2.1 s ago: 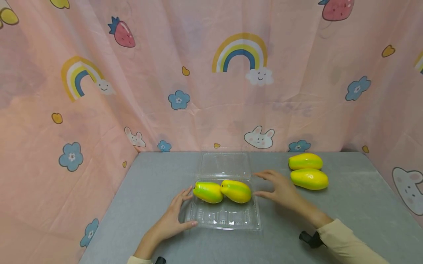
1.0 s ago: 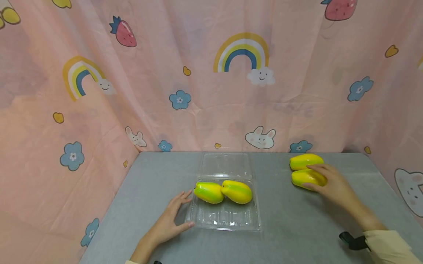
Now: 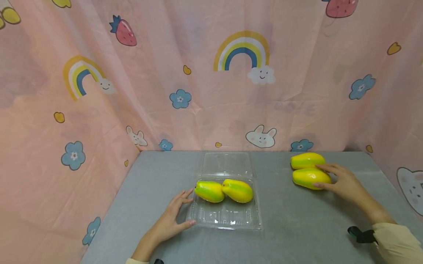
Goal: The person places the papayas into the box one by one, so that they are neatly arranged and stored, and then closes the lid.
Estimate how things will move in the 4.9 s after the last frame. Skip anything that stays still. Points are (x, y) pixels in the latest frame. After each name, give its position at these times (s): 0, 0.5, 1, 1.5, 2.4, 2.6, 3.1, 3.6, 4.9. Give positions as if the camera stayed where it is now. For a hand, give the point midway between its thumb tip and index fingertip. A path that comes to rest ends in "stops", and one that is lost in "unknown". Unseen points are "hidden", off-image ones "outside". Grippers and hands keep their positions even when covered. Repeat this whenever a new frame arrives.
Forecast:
yellow-green papaya: (312, 179) (311, 178) (312, 179) (312, 180) (310, 183) (308, 184) (301, 186) (293, 187) (275, 191)
right hand: (319, 175) (319, 175) (319, 175) (319, 176) (318, 179) (316, 180) (310, 182) (302, 184) (284, 187)

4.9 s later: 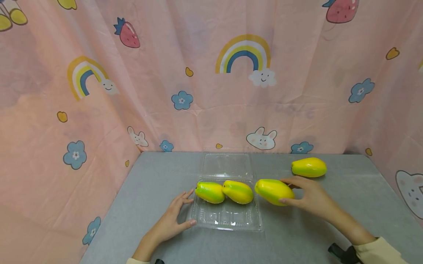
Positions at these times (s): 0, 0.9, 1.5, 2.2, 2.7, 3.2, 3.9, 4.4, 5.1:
yellow-green papaya: (275, 192) (262, 197) (249, 200) (237, 205) (230, 208) (224, 210) (216, 210) (212, 210) (209, 211)
right hand: (284, 189) (270, 195) (259, 198) (247, 204) (239, 207) (233, 209) (225, 209) (223, 209) (220, 210)

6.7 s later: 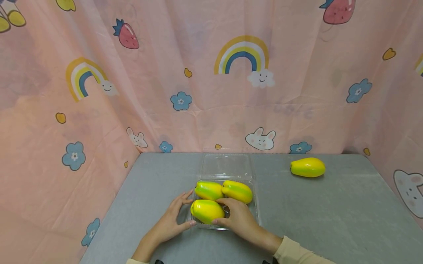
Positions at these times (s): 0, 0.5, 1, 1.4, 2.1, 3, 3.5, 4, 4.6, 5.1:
right hand: (220, 210) (224, 210) (236, 207) (249, 202) (277, 190) (302, 172) (310, 166) (315, 161) stops

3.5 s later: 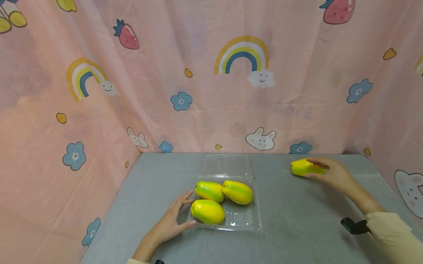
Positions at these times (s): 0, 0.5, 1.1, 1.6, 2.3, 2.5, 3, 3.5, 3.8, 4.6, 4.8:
yellow-green papaya: (307, 168) (307, 168) (307, 168) (308, 167) (308, 167) (308, 167) (307, 168) (303, 172) (302, 173) (297, 177) (294, 179)
right hand: (311, 166) (316, 162) (317, 161) (317, 162) (316, 162) (317, 162) (316, 163) (312, 167) (310, 168) (305, 174) (303, 175)

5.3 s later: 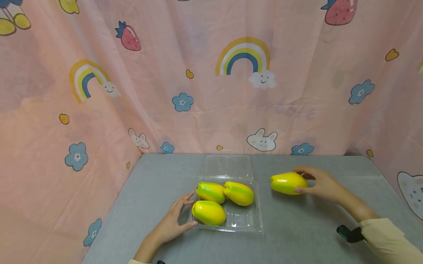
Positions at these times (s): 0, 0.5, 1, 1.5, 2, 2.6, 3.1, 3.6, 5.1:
yellow-green papaya: (289, 183) (285, 186) (281, 189) (277, 189) (273, 190) (264, 192) (258, 194) (253, 197) (240, 207)
right hand: (298, 179) (294, 183) (290, 186) (287, 187) (282, 188) (274, 190) (267, 191) (262, 194) (250, 205)

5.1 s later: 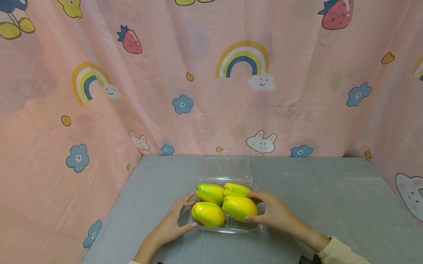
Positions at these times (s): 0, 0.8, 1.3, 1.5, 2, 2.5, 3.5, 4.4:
right hand: (250, 206) (248, 211) stops

